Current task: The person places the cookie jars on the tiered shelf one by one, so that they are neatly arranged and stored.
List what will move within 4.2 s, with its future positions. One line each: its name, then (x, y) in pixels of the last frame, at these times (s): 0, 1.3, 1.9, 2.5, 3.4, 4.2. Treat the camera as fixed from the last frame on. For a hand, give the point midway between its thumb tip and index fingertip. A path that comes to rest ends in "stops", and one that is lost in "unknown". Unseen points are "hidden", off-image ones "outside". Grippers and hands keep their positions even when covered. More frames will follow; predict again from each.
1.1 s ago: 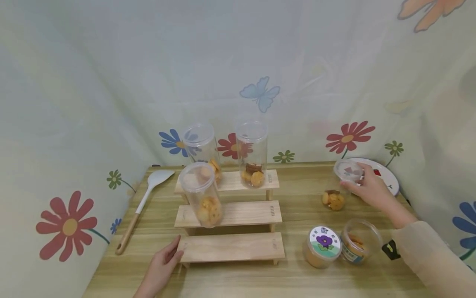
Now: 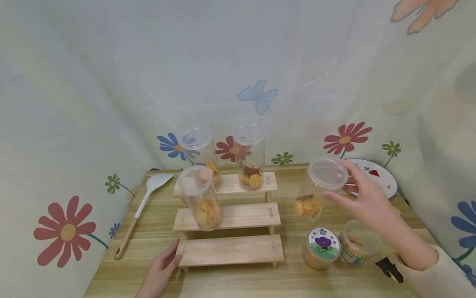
tall clear cookie jar: (318, 190) (267, 195) (258, 195) stops
right hand: (321, 176) (266, 182) (255, 181) (252, 179) (255, 181) (293, 208)

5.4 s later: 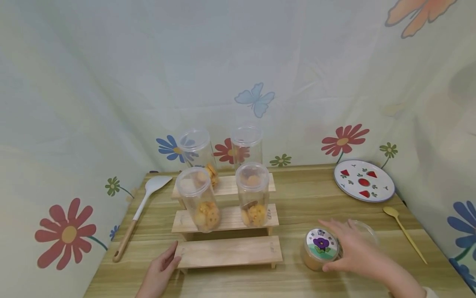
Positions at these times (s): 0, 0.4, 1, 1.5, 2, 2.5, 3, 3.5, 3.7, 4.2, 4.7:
short jar with purple flower lid: (319, 250) (319, 250) (319, 250) (319, 250) (316, 248) (315, 240) (306, 242) (292, 249) (285, 253) (266, 257) (246, 258)
right hand: (312, 240) (311, 243) (312, 240) (313, 240) (309, 238) (309, 230) (300, 234) (288, 240) (281, 244) (262, 250) (241, 251)

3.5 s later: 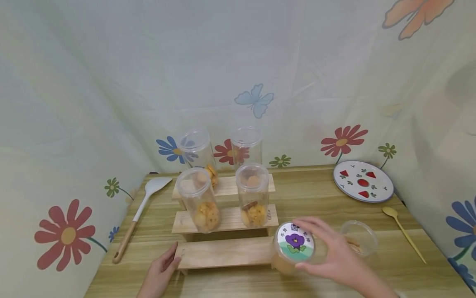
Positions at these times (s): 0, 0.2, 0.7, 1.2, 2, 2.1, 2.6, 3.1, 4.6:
short jar with purple flower lid: (292, 248) (285, 252) (266, 257) (246, 258) (216, 255) (212, 255) (203, 255) (199, 259) (200, 255)
right hand: (288, 240) (281, 243) (262, 250) (242, 251) (210, 251) (207, 250) (198, 250) (194, 255) (193, 253)

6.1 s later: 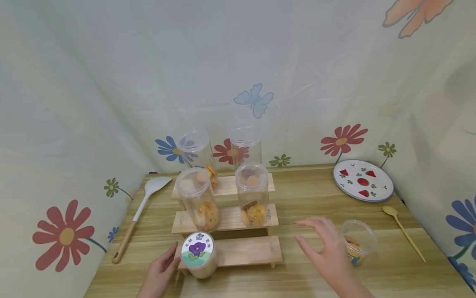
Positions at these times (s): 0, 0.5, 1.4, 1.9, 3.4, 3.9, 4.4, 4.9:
short clear cookie jar with teal label: (356, 243) (356, 243) (355, 242) (351, 242) (291, 243) (275, 246) (263, 247) (258, 247)
right hand: (290, 229) (335, 224) (353, 235) (348, 235) (287, 238) (272, 242) (260, 243) (255, 241)

